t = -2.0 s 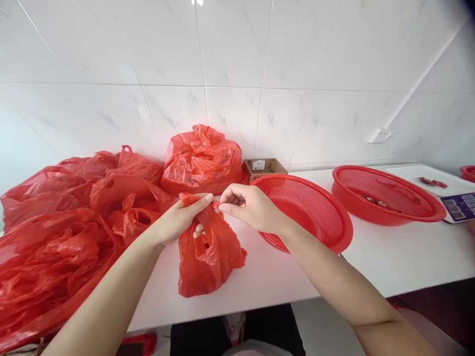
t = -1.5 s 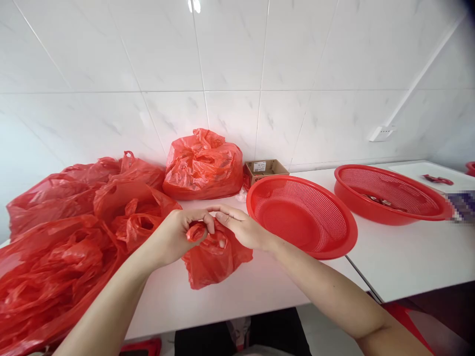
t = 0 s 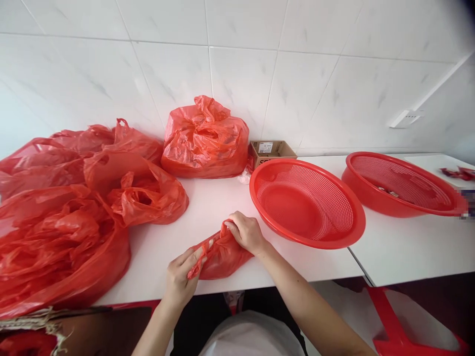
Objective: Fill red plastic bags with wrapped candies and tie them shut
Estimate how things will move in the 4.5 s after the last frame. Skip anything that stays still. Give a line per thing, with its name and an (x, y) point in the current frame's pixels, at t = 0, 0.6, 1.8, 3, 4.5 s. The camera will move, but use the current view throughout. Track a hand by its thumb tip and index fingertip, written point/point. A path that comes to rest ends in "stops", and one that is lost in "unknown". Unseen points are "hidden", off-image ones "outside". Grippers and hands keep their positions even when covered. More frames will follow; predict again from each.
red plastic bag of candies: (221, 255) (218, 257) (222, 263) (221, 266) (215, 265)
left hand: (203, 256)/(212, 247) (216, 255)/(223, 242) (179, 258)/(183, 273) (203, 232)/(210, 244) (211, 241)/(206, 236)
right hand: (227, 222)/(227, 224) (231, 244)/(224, 243) (243, 208)/(247, 223) (211, 259)/(212, 242) (222, 241)/(219, 241)

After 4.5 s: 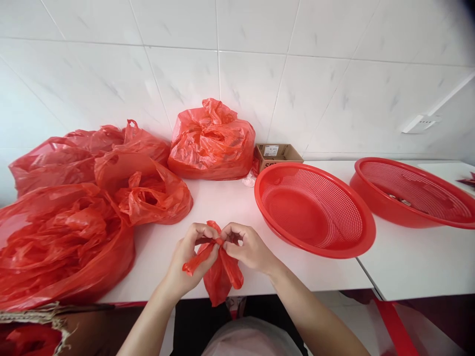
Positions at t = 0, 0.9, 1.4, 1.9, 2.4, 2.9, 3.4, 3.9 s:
red plastic bag of candies: (218, 269) (207, 271) (206, 282) (205, 265) (206, 276) (208, 266) (217, 258) (208, 269)
left hand: (214, 244)/(209, 239) (210, 245)/(213, 243) (211, 254)/(216, 254) (187, 234)/(194, 236) (177, 238)/(191, 241) (206, 259)/(217, 257) (225, 278)/(226, 237) (200, 257)/(215, 242)
right hand: (225, 245)/(222, 245) (214, 256)/(221, 250) (223, 262)/(223, 260) (236, 262)/(237, 264) (216, 272)/(217, 267) (226, 258)/(226, 265) (228, 263)/(224, 247) (211, 262)/(200, 259)

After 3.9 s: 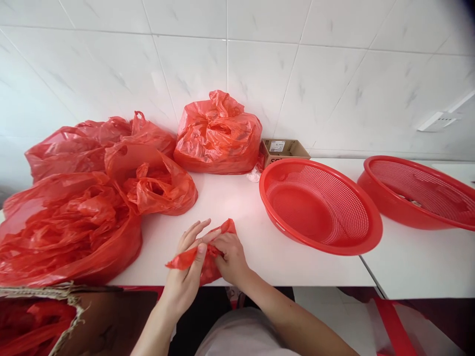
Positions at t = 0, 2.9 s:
left hand: (205, 246)/(219, 233) (182, 237)/(186, 221)
right hand: (215, 253)/(204, 249) (421, 228)/(412, 216)

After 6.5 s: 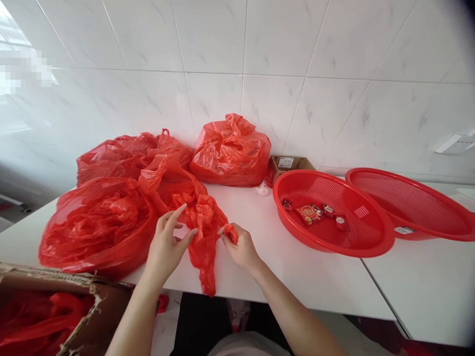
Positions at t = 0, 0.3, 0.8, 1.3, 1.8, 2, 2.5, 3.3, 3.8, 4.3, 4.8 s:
thin red plastic bag: (206, 237) (213, 246) (234, 247) (241, 238) (245, 248) (240, 250) (237, 253) (240, 262) (236, 265) (236, 265) (242, 256)
left hand: (193, 231)/(186, 208) (192, 228)/(195, 226) (180, 199)/(173, 177) (207, 248)/(214, 243) (197, 258)/(207, 244) (200, 260)/(212, 245) (218, 273)/(224, 248) (197, 253)/(202, 249) (225, 272)/(220, 272) (217, 260)/(219, 258) (211, 249)/(211, 242)
right hand: (225, 236)/(219, 237) (247, 244)/(238, 246) (258, 246)/(252, 244) (271, 252)/(262, 247) (291, 275)/(288, 262) (270, 264)/(265, 255) (256, 263)/(255, 257) (275, 252)/(277, 247) (249, 268)/(245, 267) unknown

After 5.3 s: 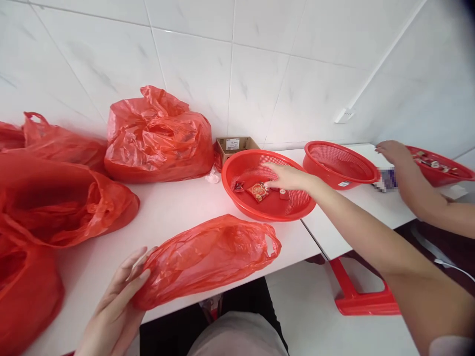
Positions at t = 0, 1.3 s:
thin red plastic bag: (206, 257) (187, 252)
handful of small wrapped candies: (278, 188) (200, 235)
left hand: (149, 270)/(143, 250) (158, 259)/(144, 244)
right hand: (268, 191)/(265, 175) (218, 238)/(203, 233)

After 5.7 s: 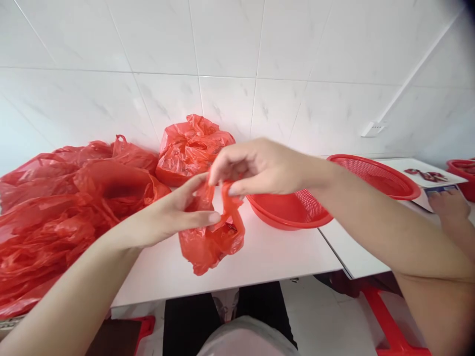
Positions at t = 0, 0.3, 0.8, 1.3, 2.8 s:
thin red plastic bag: (212, 233) (202, 248) (207, 230) (208, 236) (211, 225)
left hand: (217, 216)/(219, 187) (221, 193)/(227, 208) (211, 216)/(216, 216) (200, 209)/(212, 200) (213, 225)/(212, 226)
right hand: (230, 189)/(217, 190) (214, 196)/(206, 185) (216, 195)/(209, 198) (216, 187)/(224, 198) (219, 222)/(217, 215)

